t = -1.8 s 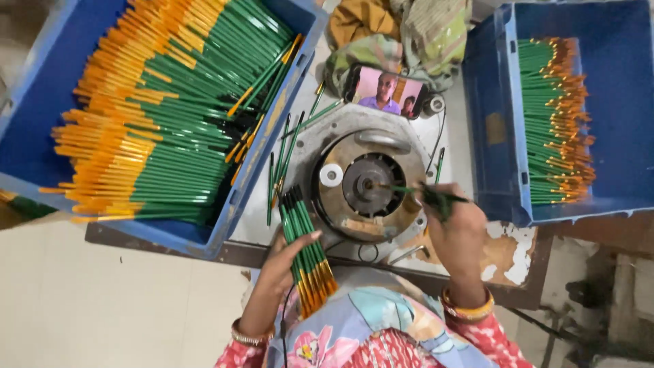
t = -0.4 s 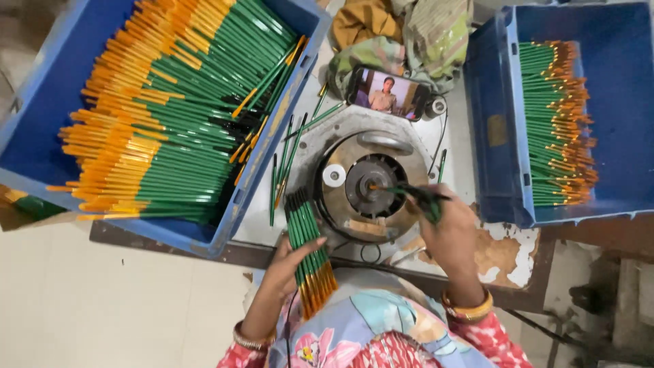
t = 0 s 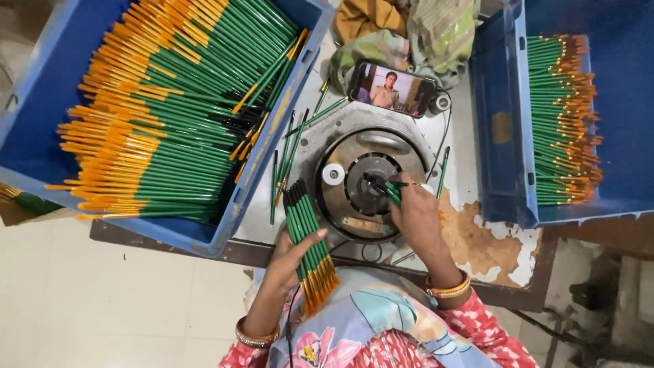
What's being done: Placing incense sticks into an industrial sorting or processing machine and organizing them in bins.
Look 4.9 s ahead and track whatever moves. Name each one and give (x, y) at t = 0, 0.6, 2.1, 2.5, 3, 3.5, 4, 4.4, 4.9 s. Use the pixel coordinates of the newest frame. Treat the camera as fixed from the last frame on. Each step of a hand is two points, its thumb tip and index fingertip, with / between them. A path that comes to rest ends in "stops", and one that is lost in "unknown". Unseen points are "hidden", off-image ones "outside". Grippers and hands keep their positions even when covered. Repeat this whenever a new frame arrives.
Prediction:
large bundle of green paintbrushes with orange tips: (309, 246) (318, 249) (326, 249) (312, 241) (309, 240) (308, 242) (321, 239) (326, 241) (299, 242)
small bunch of green paintbrushes: (392, 191) (363, 239) (371, 244) (408, 188) (392, 190) (389, 190) (411, 197) (401, 199) (570, 135)
left hand: (321, 232)/(314, 224) (335, 255)/(333, 236) (346, 259)/(345, 231) (325, 237)/(320, 225) (321, 230)/(315, 221) (320, 231)/(313, 223) (339, 242)/(332, 224) (346, 249)/(335, 222) (313, 235)/(302, 217)
right hand: (391, 203)/(393, 179) (367, 236)/(377, 221) (371, 244)/(372, 224) (407, 197)/(418, 177) (391, 200)/(395, 177) (387, 196)/(393, 177) (384, 196)/(392, 205) (380, 194)/(387, 203) (553, 130)/(575, 124)

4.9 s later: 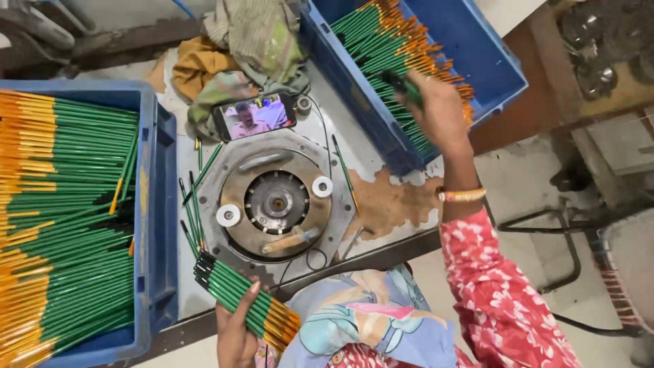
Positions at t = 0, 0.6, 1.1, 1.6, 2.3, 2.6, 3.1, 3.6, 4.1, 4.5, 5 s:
large bundle of green paintbrushes with orange tips: (246, 301) (238, 312) (231, 337) (238, 327) (267, 314) (248, 313) (232, 303) (229, 291) (244, 281) (237, 286) (224, 299)
small bunch of green paintbrushes: (413, 94) (431, 112) (436, 67) hidden hidden hidden hidden hidden hidden hidden hidden
small bunch of green paintbrushes: hidden hidden hidden hidden hidden hidden hidden hidden hidden (258, 244) (279, 189)
left hand: (254, 288)/(242, 275) (236, 293)/(228, 278) (221, 321)/(209, 301) (233, 314)/(225, 295) (269, 299)/(256, 270) (250, 289)/(239, 270) (228, 279)/(224, 276) (234, 273)/(232, 261) (256, 266)/(248, 259) (258, 277)/(254, 265) (228, 285)/(221, 275)
right hand: (397, 97)/(409, 85) (417, 123)/(414, 102) (434, 53)/(452, 44) (446, 83)/(455, 84) (432, 113)/(441, 114) (434, 95)/(443, 94) (422, 81)/(432, 79) (423, 78)/(433, 78) (288, 200)/(285, 185) (261, 259)/(265, 247) (280, 189)/(277, 185)

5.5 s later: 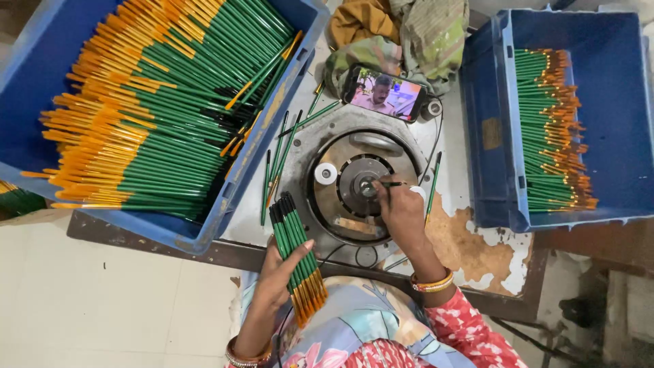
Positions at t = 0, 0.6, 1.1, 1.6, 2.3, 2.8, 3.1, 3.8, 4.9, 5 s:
large bundle of green paintbrushes with orange tips: (296, 259) (309, 261) (301, 253) (294, 256) (297, 254) (299, 258) (299, 258) (300, 264) stops
small bunch of green paintbrushes: (389, 184) (346, 242) (394, 186) (382, 184) (452, 180) (384, 185) (381, 186) (440, 202) (396, 194) (382, 230)
left hand: (308, 245)/(300, 232) (326, 274)/(321, 257) (317, 251)/(312, 244) (307, 247)/(298, 237) (319, 250)/(314, 246) (316, 248)/(309, 245) (308, 251)/(304, 241) (324, 264)/(316, 258) (316, 257)/(312, 249) (326, 265)/(318, 256)
right hand: (376, 187)/(381, 182) (366, 241)/(371, 229) (397, 192)/(401, 185) (377, 185)/(384, 180) (430, 187)/(431, 185) (383, 193)/(385, 180) (380, 194)/(382, 178) (411, 210)/(412, 204) (385, 203)/(385, 188) (369, 223)/(372, 213)

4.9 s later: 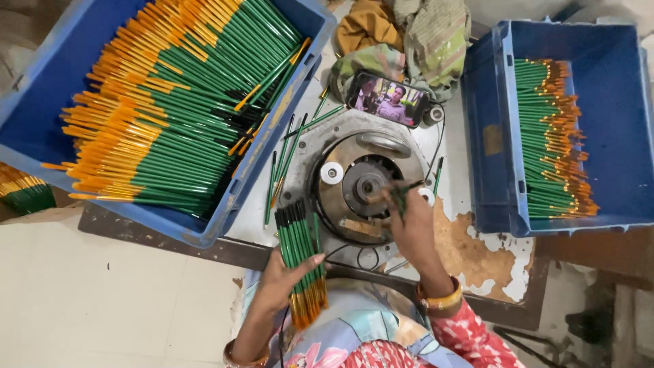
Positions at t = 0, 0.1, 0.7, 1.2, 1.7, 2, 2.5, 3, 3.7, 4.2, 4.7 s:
large bundle of green paintbrushes with orange tips: (300, 262) (305, 263) (307, 261) (303, 255) (307, 266) (308, 259) (299, 254) (319, 257) (303, 257) (298, 252) (315, 254)
small bunch of green paintbrushes: (399, 199) (384, 233) (384, 198) (386, 193) (407, 225) (402, 199) (386, 194) (357, 251) (386, 196) (387, 191) (372, 241)
left hand: (318, 257)/(314, 249) (328, 264)/(320, 256) (320, 249)/(316, 235) (313, 247)/(312, 243) (327, 265)/(321, 248) (324, 257)/(320, 248) (310, 246)/(301, 235) (333, 272)/(328, 252) (317, 249)/(311, 244) (308, 242)/(305, 237) (333, 263)/(327, 250)
right hand: (388, 208)/(388, 193) (371, 226)/(375, 217) (389, 204)/(388, 189) (383, 201)/(385, 188) (388, 227)/(389, 218) (399, 203)/(403, 192) (382, 201)/(388, 189) (354, 253)/(358, 234) (387, 206)/(386, 188) (383, 198)/(389, 183) (374, 233)/(377, 219)

